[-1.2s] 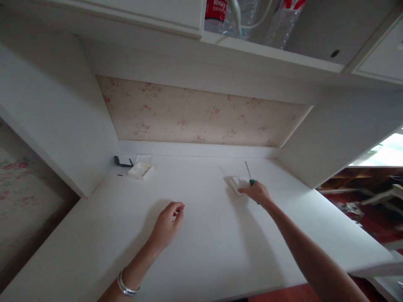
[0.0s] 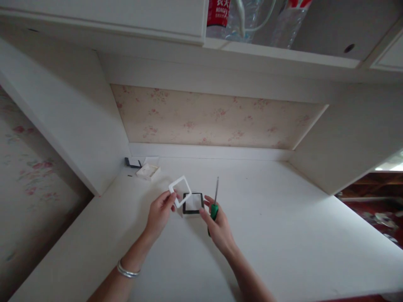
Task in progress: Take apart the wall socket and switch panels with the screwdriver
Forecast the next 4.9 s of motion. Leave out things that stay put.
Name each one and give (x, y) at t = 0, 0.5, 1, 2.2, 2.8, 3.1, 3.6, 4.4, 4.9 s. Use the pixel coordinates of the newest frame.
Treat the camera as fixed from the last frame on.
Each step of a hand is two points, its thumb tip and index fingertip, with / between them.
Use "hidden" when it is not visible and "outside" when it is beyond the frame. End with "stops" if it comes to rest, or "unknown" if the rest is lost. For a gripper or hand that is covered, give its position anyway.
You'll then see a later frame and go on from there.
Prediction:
green-handled screwdriver: (215, 207) (234, 203) (232, 195) (217, 185) (212, 183) (207, 183) (215, 189) (221, 201) (223, 199)
white square trim frame: (180, 191) (171, 166) stops
left hand: (176, 194)/(179, 193) (171, 174)/(175, 175) (175, 174)/(179, 169) (193, 214)/(191, 193) (192, 211)/(191, 192) (192, 211)/(191, 193) (190, 212)/(190, 194) (196, 214)/(194, 194) (197, 216)/(198, 195)
right hand: (204, 210)/(207, 198) (226, 210)/(230, 200) (230, 201)/(231, 193) (226, 167)/(220, 174) (214, 167)/(208, 169) (204, 176)/(210, 170) (220, 186)/(217, 182) (231, 203)/(226, 201) (231, 204)/(224, 202)

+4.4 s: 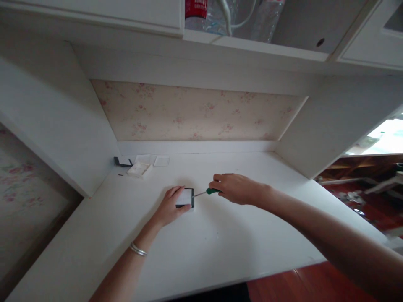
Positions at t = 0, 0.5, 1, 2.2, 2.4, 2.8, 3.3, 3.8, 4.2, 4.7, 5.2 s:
green-handled screwdriver: (210, 191) (212, 189) (216, 198) (211, 196) (207, 195) (200, 197) (208, 199) (210, 198) (226, 200) (232, 201) (230, 193)
white switch rocker cover: (188, 196) (188, 197) (189, 197) (163, 170) (163, 170) (163, 170) (163, 170) (163, 170) (163, 170) hidden hidden
white switch rocker cover: (182, 198) (181, 198) (182, 199) (181, 196) (181, 196) (181, 197) (181, 197) (181, 195) (165, 182) (162, 173) (156, 175)
left hand: (188, 206)/(186, 188) (189, 208)/(190, 189) (191, 208)/(193, 189) (173, 188)/(175, 179) (181, 205)/(185, 187) (182, 207)/(186, 194) (183, 208)/(186, 194) (185, 203)/(186, 188) (172, 186)/(170, 176) (161, 178)/(166, 172) (175, 191)/(175, 179)
right hand: (219, 192)/(215, 191) (219, 193)/(213, 193) (223, 202)/(216, 198) (218, 198)/(212, 197) (213, 196)/(208, 197) (207, 201)/(208, 202) (214, 200)/(209, 199) (217, 199)/(213, 199) (235, 201)/(230, 199) (242, 206)/(238, 202) (238, 175)/(234, 177)

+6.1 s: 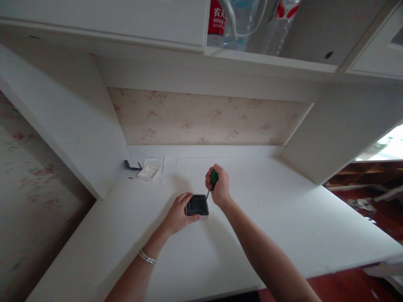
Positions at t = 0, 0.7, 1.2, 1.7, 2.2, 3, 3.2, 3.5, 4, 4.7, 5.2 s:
green-handled screwdriver: (212, 184) (207, 187) stops
right hand: (215, 166)/(210, 174) (204, 177)/(214, 182) (208, 188)/(203, 183) (205, 188)/(205, 185) (204, 188)/(195, 181) (201, 186)/(198, 181) (201, 184)/(199, 178) (198, 183)/(202, 179) (202, 187)/(199, 176) (202, 186)/(198, 180) (205, 189)/(201, 181)

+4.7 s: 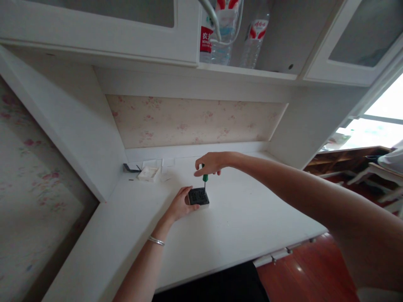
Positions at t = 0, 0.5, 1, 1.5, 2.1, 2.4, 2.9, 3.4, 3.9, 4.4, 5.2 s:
green-handled screwdriver: (205, 178) (207, 177) (205, 178) (206, 178) (205, 178) (199, 177) (195, 181) stops
right hand: (202, 175)/(198, 171) (205, 176)/(201, 171) (203, 175)/(201, 174) (203, 178)/(197, 174) (207, 175)/(201, 176) (200, 171)/(197, 172) (196, 176)/(195, 176) (193, 175)/(197, 176) (197, 179)/(189, 179) (189, 179)/(182, 183) (198, 181)/(191, 179)

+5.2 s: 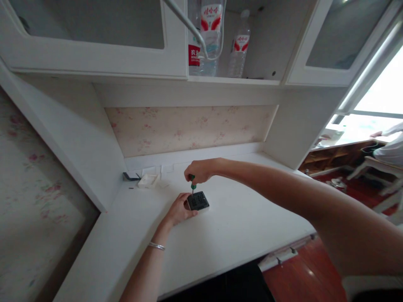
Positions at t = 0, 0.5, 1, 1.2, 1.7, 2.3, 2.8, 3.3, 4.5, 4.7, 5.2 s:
right hand: (195, 184)/(189, 183) (191, 185)/(190, 183) (187, 183)/(185, 184) (195, 188)/(186, 186) (188, 185)/(184, 181) (186, 179)/(187, 179) (188, 184)/(183, 178) (186, 182)/(181, 180) (182, 180)/(184, 179) (187, 183)/(181, 181) (180, 183)/(185, 180)

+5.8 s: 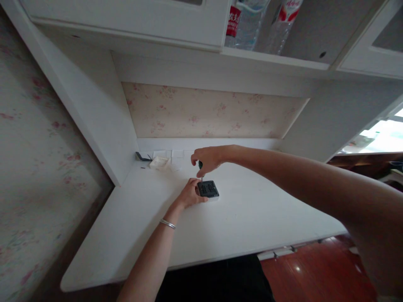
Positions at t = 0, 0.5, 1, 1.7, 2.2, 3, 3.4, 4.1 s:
green-handled screwdriver: (201, 169) (202, 174) (200, 174) (218, 166) (229, 184) (223, 198) stops
left hand: (207, 201)/(203, 183) (207, 200)/(203, 182) (207, 201)/(203, 183) (208, 200)/(203, 183) (207, 192)/(200, 175) (209, 192)/(200, 175) (209, 193)/(199, 174) (204, 185)/(204, 177)
right hand: (200, 175)/(194, 166) (200, 169)/(196, 168) (205, 173)/(196, 176) (232, 162)/(220, 165) (236, 188)/(232, 185) (227, 182)/(223, 181) (219, 181)/(214, 177) (216, 184)/(214, 178)

